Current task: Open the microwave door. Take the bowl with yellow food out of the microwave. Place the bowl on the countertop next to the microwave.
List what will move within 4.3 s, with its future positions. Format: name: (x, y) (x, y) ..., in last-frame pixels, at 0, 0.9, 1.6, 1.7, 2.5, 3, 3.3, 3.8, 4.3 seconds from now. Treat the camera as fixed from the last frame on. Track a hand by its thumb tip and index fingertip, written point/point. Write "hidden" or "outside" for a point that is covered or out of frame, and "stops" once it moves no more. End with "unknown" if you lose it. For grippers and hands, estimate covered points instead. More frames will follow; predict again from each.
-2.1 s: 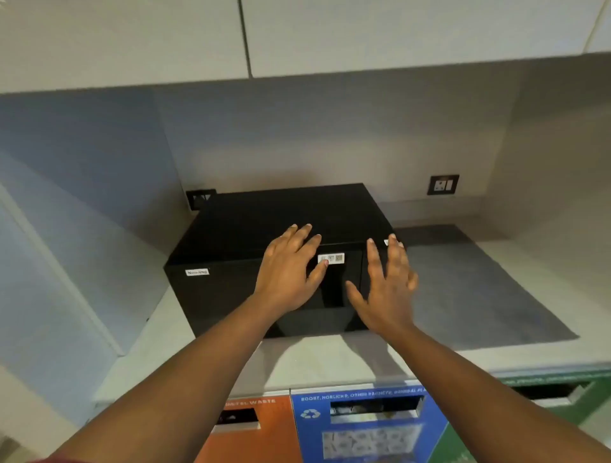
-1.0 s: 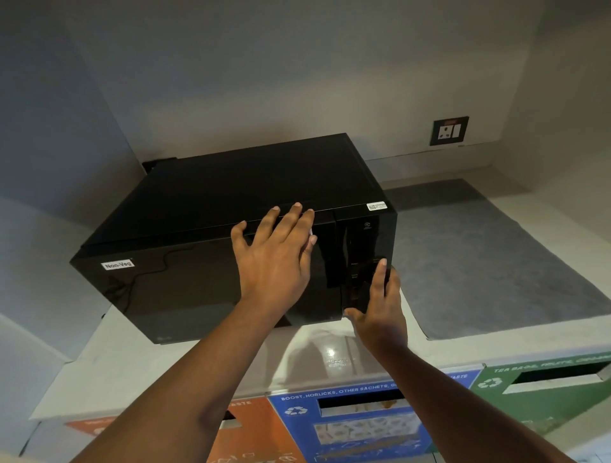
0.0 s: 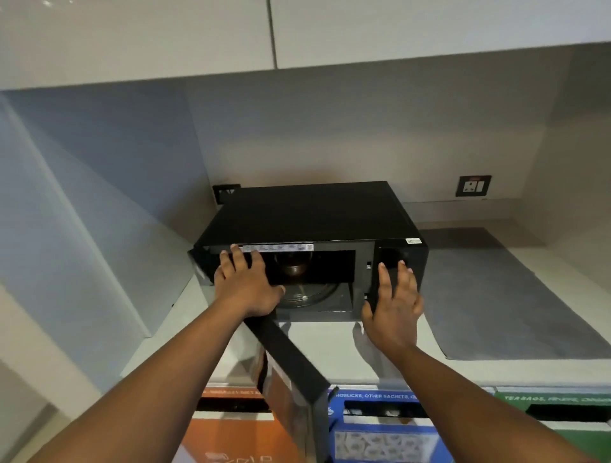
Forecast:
black microwave door: (277, 363) (159, 397) (160, 329) stops
glass bowl with yellow food: (293, 263) (293, 263) (293, 263) (293, 263) (293, 262) (293, 280) (310, 302) (393, 332) (492, 296)
left hand: (281, 283)/(249, 246) (231, 283)/(200, 245) (270, 270)/(268, 267) (270, 267)/(275, 267) (275, 253)/(284, 254) (277, 268)/(282, 264) (294, 286)/(295, 280) (381, 311)/(383, 304) (476, 281)/(475, 275)
right hand: (364, 303)/(382, 267) (351, 304)/(359, 269) (311, 278)/(313, 267) (312, 275)/(308, 277) (304, 254)/(296, 257) (309, 271)/(303, 267) (328, 295)/(333, 283) (421, 325)/(423, 314) (521, 285)/(512, 282)

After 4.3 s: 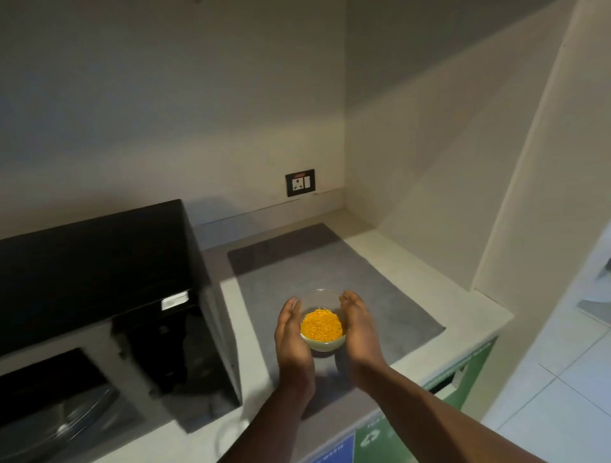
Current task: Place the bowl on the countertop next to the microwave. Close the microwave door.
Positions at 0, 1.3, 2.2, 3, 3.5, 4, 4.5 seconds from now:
glass bowl with yellow food: (322, 321) (318, 273) (301, 289) stops
left hand: (299, 309)/(299, 299) (297, 272)/(291, 267) (181, 317)/(192, 265) outside outside outside (1, 394)/(1, 337)
right hand: (343, 300)/(339, 292) (333, 269)/(335, 260) (218, 297)/(229, 265) (71, 387)/(110, 328) (83, 383)/(105, 331) (85, 354)/(106, 324) (155, 445)/(206, 345)

